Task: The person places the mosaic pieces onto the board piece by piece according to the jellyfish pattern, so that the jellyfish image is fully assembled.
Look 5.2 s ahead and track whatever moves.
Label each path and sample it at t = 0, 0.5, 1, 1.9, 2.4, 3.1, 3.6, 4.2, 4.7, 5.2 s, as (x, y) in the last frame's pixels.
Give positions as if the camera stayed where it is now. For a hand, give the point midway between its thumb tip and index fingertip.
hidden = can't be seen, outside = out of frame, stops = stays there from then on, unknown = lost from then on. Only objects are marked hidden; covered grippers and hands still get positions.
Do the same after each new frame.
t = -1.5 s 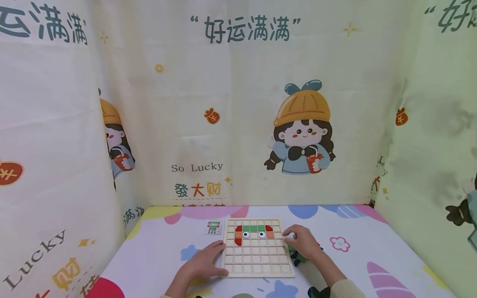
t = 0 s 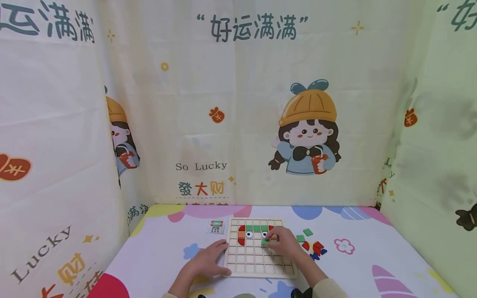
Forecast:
green square tile: (265, 243) (253, 242) (250, 242) stops
green square tile: (300, 238) (300, 238) (300, 238) (300, 238) (300, 238) (301, 238) (299, 240) (284, 239) (268, 243) (257, 242)
right hand: (266, 247) (254, 247) (251, 247) (253, 245) (273, 244) (299, 243) (301, 243) (286, 243) (270, 248) (260, 247)

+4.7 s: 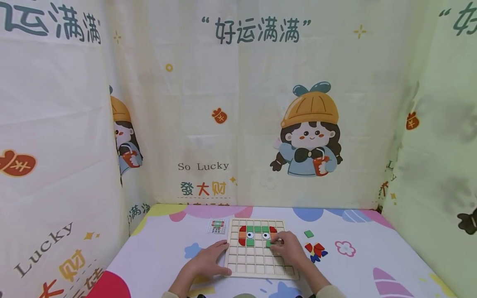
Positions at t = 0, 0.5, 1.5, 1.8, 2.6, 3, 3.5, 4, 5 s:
green square tile: (269, 243) (258, 243) stops
green square tile: (309, 233) (309, 233) (309, 233) (308, 234) (308, 234) (301, 236) (280, 242) (272, 245) (267, 243)
right hand: (271, 248) (261, 247) (278, 242) (291, 240) (310, 238) (303, 239) (281, 246) (273, 250) (269, 248)

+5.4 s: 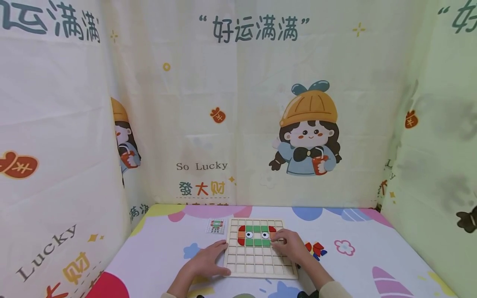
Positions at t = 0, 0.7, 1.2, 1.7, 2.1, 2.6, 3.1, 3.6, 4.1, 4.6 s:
red quarter-circle tile: (309, 246) (309, 246) (308, 245) (307, 245) (307, 246) (292, 241) (276, 242) stops
right hand: (272, 247) (302, 250) (307, 251) (306, 250) (307, 251) (292, 246) (275, 248) (272, 247) (279, 247) (313, 247)

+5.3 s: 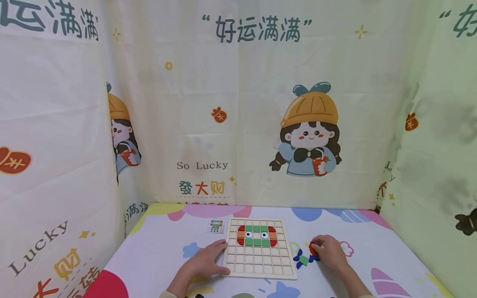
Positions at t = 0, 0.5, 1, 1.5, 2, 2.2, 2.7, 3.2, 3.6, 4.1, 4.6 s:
red quarter-circle tile: (313, 248) (308, 245) (307, 242) (307, 243) (290, 245) (283, 246) (270, 250) stops
right hand: (314, 249) (307, 248) (308, 246) (307, 249) (290, 250) (282, 251) (268, 256) (266, 256) (281, 254) (303, 260) (306, 265)

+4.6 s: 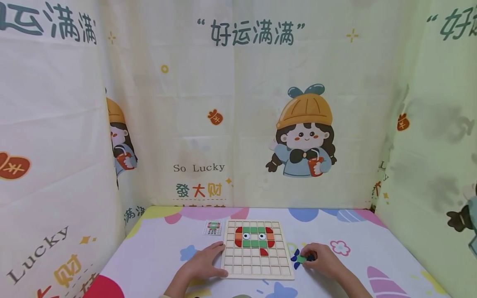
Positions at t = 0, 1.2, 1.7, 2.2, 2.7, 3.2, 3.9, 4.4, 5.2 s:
green square tile: (301, 259) (275, 250) (266, 250) (261, 251) (255, 251) stops
red quarter-circle tile: (314, 254) (314, 254) (314, 254) (314, 254) (314, 254) (314, 254) (314, 254) (313, 251) (304, 252)
right hand: (303, 265) (276, 254) (266, 255) (260, 255) (256, 257) (267, 255) (308, 257) (314, 256) (305, 254)

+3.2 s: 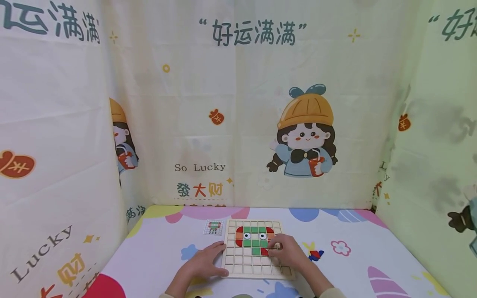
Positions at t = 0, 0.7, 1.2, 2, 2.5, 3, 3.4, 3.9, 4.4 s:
red quarter-circle tile: (315, 253) (315, 253) (314, 251) (305, 251) (303, 252) (301, 253) (288, 251) (268, 250) (255, 251)
right hand: (267, 254) (309, 257) (315, 256) (306, 253) (306, 256) (303, 256) (289, 256) (269, 255) (257, 256)

